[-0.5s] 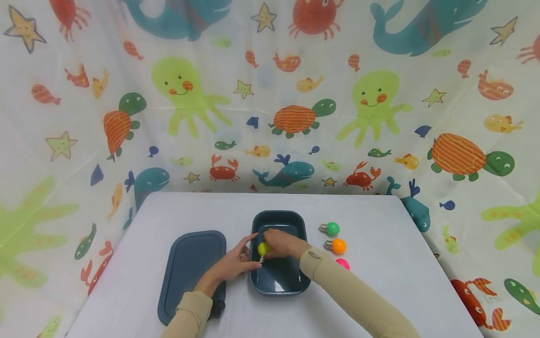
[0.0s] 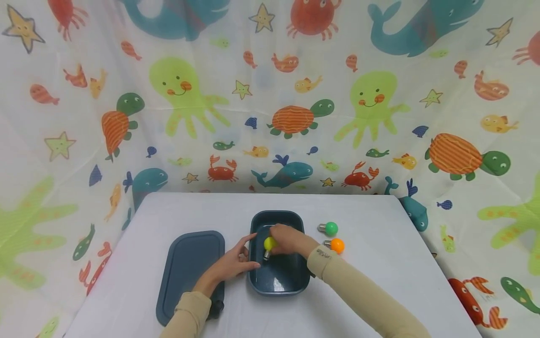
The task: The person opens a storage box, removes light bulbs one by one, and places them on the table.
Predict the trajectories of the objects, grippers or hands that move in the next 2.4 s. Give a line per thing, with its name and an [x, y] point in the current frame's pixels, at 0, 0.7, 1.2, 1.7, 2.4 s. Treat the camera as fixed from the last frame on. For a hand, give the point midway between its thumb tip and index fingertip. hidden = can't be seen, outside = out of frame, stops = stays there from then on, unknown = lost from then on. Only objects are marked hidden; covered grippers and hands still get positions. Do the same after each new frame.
yellow light bulb: [269, 246] [294, 235] [320, 240] [332, 264] [341, 287]
right hand: [265, 247] [290, 239] [316, 246] [329, 271] [339, 293]

